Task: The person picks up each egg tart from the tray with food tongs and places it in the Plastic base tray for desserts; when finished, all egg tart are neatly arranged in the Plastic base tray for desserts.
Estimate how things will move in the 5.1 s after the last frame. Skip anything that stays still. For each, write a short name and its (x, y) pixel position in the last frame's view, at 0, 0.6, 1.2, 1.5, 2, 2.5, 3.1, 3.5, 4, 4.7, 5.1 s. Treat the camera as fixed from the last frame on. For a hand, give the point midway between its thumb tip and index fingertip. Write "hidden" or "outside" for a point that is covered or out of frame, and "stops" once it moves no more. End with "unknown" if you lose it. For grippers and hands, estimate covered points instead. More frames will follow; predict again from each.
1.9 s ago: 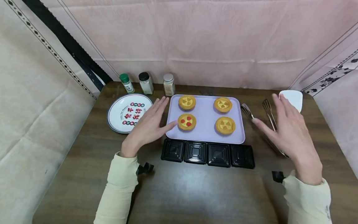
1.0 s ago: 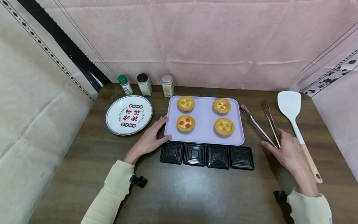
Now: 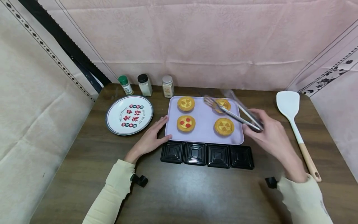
metal food tongs: (237, 112) (204, 109) (203, 110) (203, 108) (210, 114) (201, 153) (200, 154) (200, 154) (226, 125) (240, 116) (240, 116)
yellow egg tart: (186, 104) (186, 104) (186, 104) (187, 101) (187, 105) (176, 146) (173, 150) stops
right hand: (245, 118) (209, 115) (208, 114) (209, 114) (218, 121) (212, 155) (209, 158) (208, 158) (234, 132) (247, 121) (246, 122)

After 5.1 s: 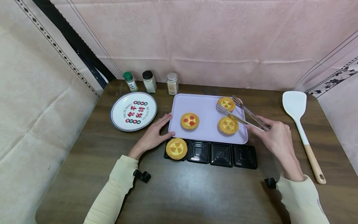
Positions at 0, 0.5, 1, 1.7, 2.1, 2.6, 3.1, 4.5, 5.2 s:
metal food tongs: (245, 116) (244, 116) (247, 113) (229, 155) (228, 155) (230, 155) (217, 127) (212, 127) (264, 157)
yellow egg tart: (226, 105) (226, 104) (224, 96) (200, 148) stops
egg tart with red fruit topping: (190, 121) (190, 121) (190, 121) (190, 121) (190, 121) (190, 121) (190, 121) (190, 119) (226, 142)
right hand: (251, 121) (250, 121) (253, 119) (241, 160) (240, 160) (241, 159) (227, 134) (221, 134) (277, 162)

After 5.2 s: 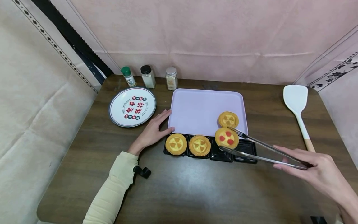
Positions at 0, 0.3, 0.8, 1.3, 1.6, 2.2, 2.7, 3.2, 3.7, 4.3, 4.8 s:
metal food tongs: (264, 152) (260, 156) (259, 157) (265, 155) (264, 135) (254, 135) (254, 136) (264, 133) (291, 162) (287, 167) (293, 122)
egg tart with red fruit topping: (227, 138) (224, 144) (222, 147) stops
yellow egg tart: (228, 120) (228, 120) (228, 120) (228, 120) (228, 120) (228, 120) (228, 121) (233, 113) (251, 143) (247, 149) (248, 150)
right hand: (277, 158) (273, 162) (270, 162) (277, 159) (272, 143) (261, 142) (262, 142) (273, 141) (304, 170) (298, 175) (302, 133)

